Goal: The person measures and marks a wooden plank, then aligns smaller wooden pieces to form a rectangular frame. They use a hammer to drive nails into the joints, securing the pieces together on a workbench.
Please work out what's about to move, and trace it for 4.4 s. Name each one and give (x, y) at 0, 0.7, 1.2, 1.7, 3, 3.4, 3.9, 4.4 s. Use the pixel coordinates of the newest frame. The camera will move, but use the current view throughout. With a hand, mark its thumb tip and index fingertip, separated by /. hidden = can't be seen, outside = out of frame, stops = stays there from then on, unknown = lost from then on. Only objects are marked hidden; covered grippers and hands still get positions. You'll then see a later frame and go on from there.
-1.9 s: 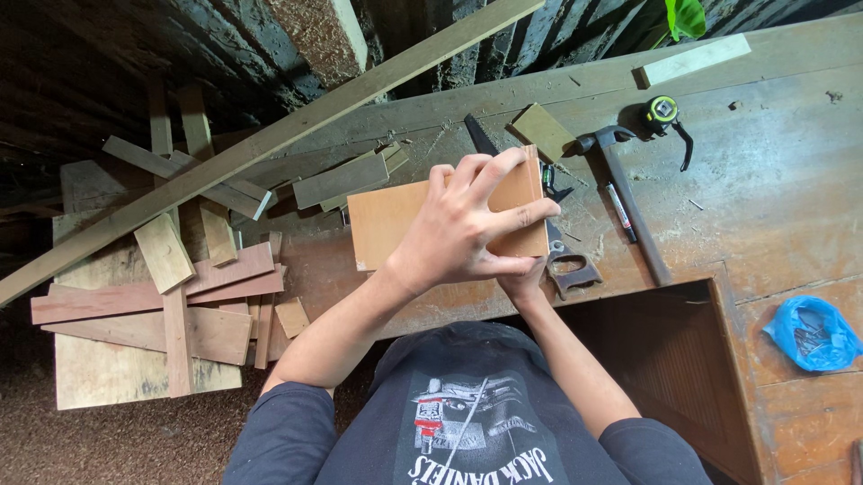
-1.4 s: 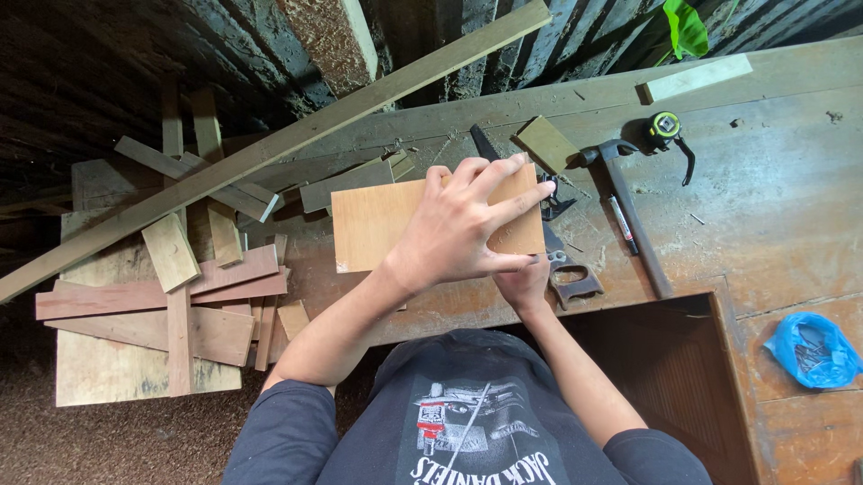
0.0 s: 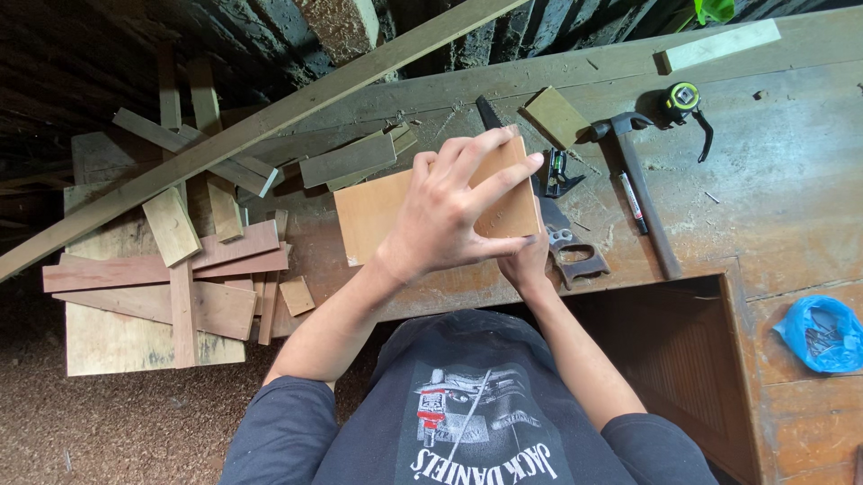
long wooden plank with dark stains on one side: (530, 189) (549, 175) (511, 212) (507, 212) (493, 200) (475, 221) (439, 228) (411, 235)
rectangular plywood panel: (434, 206) (416, 199) (411, 218) (421, 237) (419, 257) (336, 255) (306, 285) (307, 278)
left hand: (526, 243)/(539, 159) (490, 223)/(473, 142) (460, 204)/(431, 152) (468, 218)/(441, 173) (461, 267)/(456, 201) (378, 246)/(357, 184) (339, 256)/(290, 225) (343, 271)/(356, 232)
right hand: (488, 220)/(507, 194) (506, 217)/(510, 206) (528, 214)/(527, 211) (546, 193)/(514, 189) (493, 195)/(488, 202) (500, 208)/(496, 216) (476, 234)/(471, 224) (461, 253)/(452, 244)

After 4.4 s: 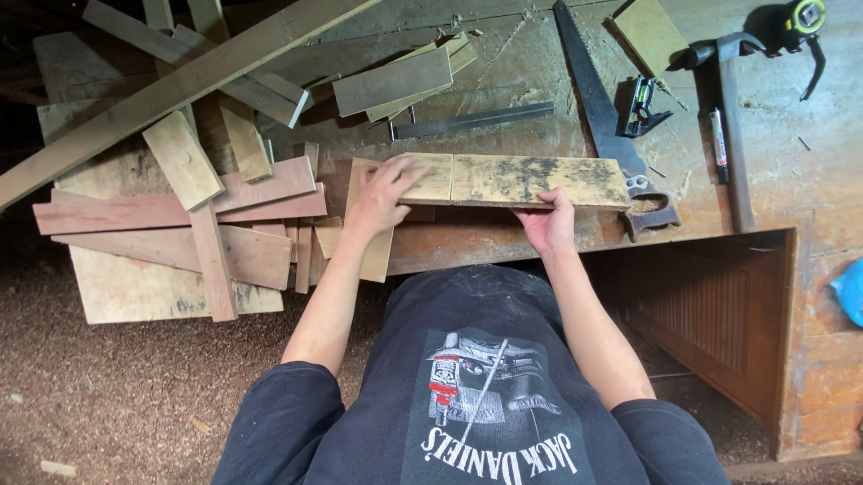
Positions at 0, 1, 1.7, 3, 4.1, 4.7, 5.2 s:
long wooden plank with dark stains on one side: (510, 181) (506, 181) (549, 180) (549, 180) (549, 180) (595, 173) (546, 158)
claw hammer: (732, 124) (732, 124) (708, 117) (629, 142) (539, 194) (531, 234) (549, 216)
left hand: (410, 209)/(429, 166) (391, 136)/(381, 137) (456, 187)/(468, 176) (645, 164)/(647, 153) (563, 147)/(568, 138) (574, 184)/(625, 141) (550, 166)/(568, 142)
right hand: (545, 195)/(533, 182) (527, 204)/(529, 227) (731, 177)/(763, 158) (692, 211)/(700, 210) (640, 234)/(659, 236) (601, 267)/(613, 274) (629, 272)/(639, 283)

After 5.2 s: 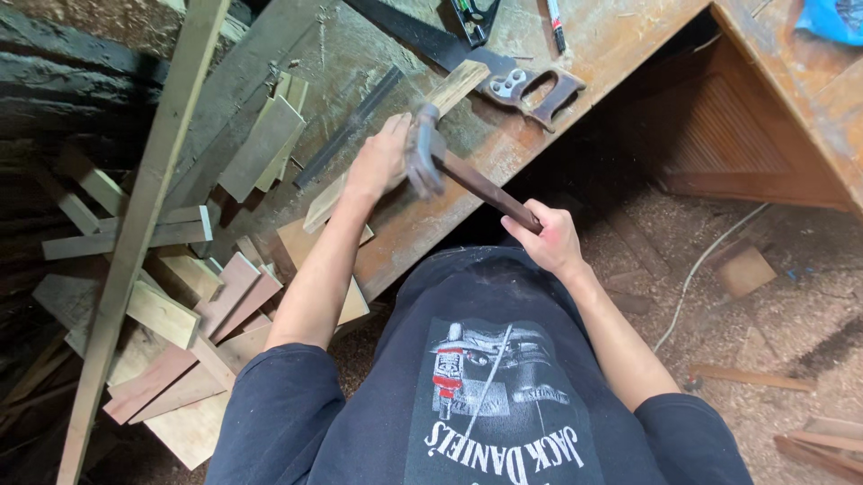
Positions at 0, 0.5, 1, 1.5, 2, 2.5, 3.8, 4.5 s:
long wooden plank with dark stains on one side: (398, 141) (371, 144) (361, 162) (365, 161) (368, 154) (356, 159) (388, 160) (388, 160)
small square plywood piece: (364, 234) (364, 234) (364, 234) (364, 234) (364, 234) (364, 234) (364, 220) (449, 146)
claw hammer: (465, 178) (501, 154) (488, 143) (499, 137) (507, 131) (508, 125) (515, 102) (562, 95)
left hand: (402, 148)/(407, 117) (376, 144)/(390, 125) (383, 164)/(388, 134) (434, 100)/(441, 80) (295, 159)/(306, 146) (319, 201)/(284, 176) (383, 242)/(362, 203) (469, 169)/(443, 114)
right hand: (506, 221)/(524, 227) (515, 210)/(526, 224) (522, 193)/(530, 223) (532, 187)/(535, 223) (539, 183)/(542, 219) (540, 180)/(541, 216) (540, 168)/(537, 204) (553, 166)/(557, 199)

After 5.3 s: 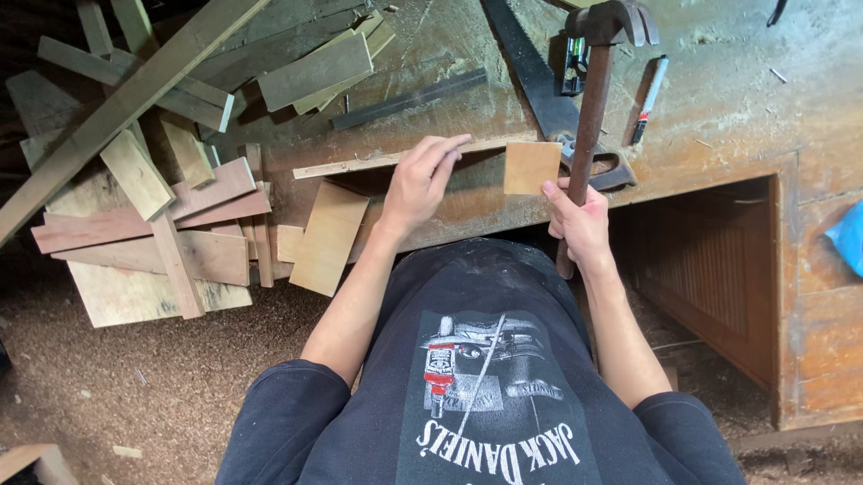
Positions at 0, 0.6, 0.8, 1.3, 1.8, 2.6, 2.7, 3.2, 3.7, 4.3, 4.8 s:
long wooden plank with dark stains on one side: (415, 158) (415, 158) (415, 158) (415, 158) (415, 158) (421, 126) (419, 129) (420, 135) (408, 150) (400, 152) (391, 150)
small square plywood piece: (531, 168) (522, 150) (519, 151) (521, 149) (519, 146) (539, 139) (542, 141) (533, 142) (497, 147) (490, 148) (487, 144)
claw hammer: (591, 115) (570, 97) (561, 96) (579, 93) (579, 94) (591, 89) (594, 94) (582, 93) (529, 107) (527, 109) (530, 95)
small metal nail: hidden (507, 125) (522, 119) (529, 123) hidden hidden hidden hidden hidden hidden hidden
left hand: (456, 155)/(466, 136) (508, 132)/(506, 124) (517, 126)/(520, 115) (525, 130)/(527, 117) (512, 105)/(519, 98) (449, 107)/(432, 100) (448, 104)/(434, 100) (431, 181)/(425, 100) (473, 190)/(464, 110) (483, 180)/(482, 122) (481, 179)/(474, 116)
right hand: (548, 186)/(550, 189) (539, 167)/(542, 170) (534, 165)/(537, 169) (538, 157)/(549, 169) (536, 156)/(549, 168) (553, 154)/(555, 162) (555, 158)/(556, 165) (544, 158)/(548, 164) (507, 162)/(517, 168) (507, 160)/(521, 173) (505, 156)/(517, 163)

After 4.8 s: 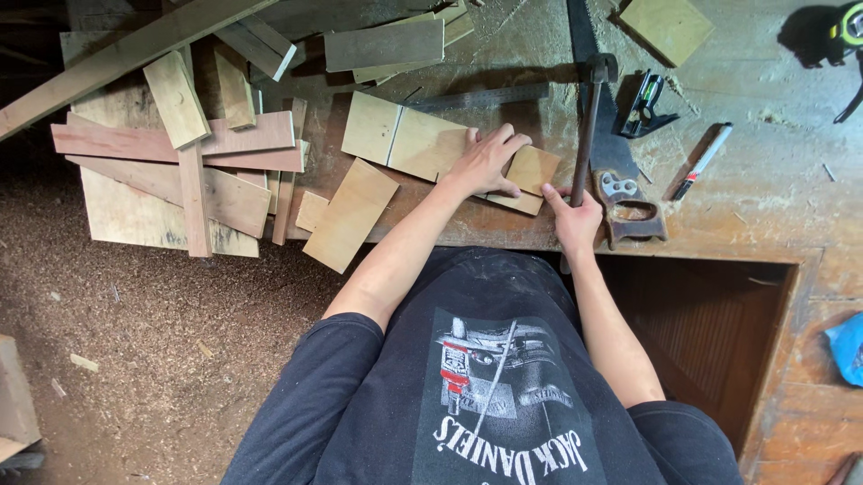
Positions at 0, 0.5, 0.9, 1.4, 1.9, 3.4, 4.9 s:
claw hammer: (588, 135) (585, 134) (587, 141) (580, 143) (586, 143) (583, 146) (566, 218)
left hand: (516, 202)/(527, 140) (513, 201)/(518, 142) (515, 201)/(521, 147) (512, 201)/(519, 150) (510, 204)/(516, 149) (508, 203)/(519, 147) (537, 176)/(542, 167)
right hand: (546, 187)/(555, 196) (542, 191)/(551, 196) (543, 189)/(554, 194) (540, 195)/(548, 197) (539, 190)/(543, 192) (538, 188)/(541, 192) (537, 265)/(541, 282)

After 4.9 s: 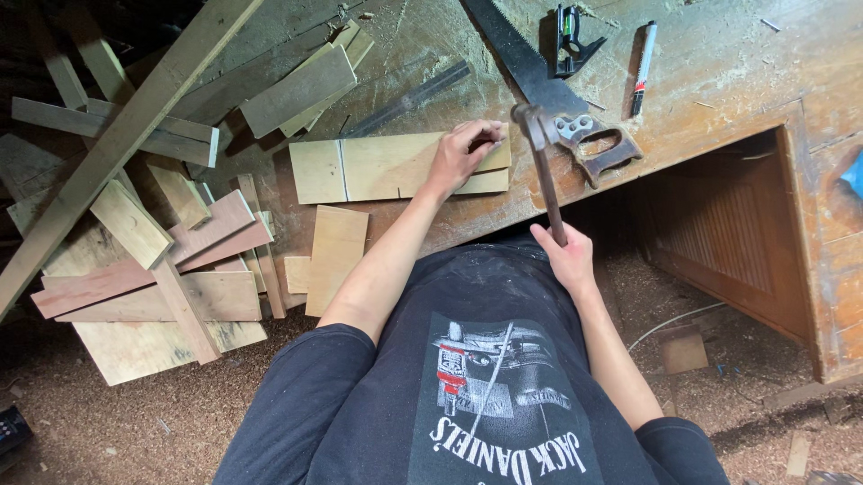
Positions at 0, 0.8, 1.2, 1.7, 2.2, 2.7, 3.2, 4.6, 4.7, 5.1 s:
claw hammer: (545, 172) (536, 100) (555, 100) (551, 99) stops
left hand: (499, 144)/(499, 134) (488, 153)/(488, 150) (489, 156)/(489, 152) (495, 149)/(494, 148) (495, 149)/(495, 145) (507, 141)/(506, 133) (510, 141)/(507, 133) (495, 157)/(495, 146) stops
right hand: (536, 229)/(547, 244) (510, 167)/(518, 157) (508, 167)/(517, 162) (514, 158)/(518, 159) stops

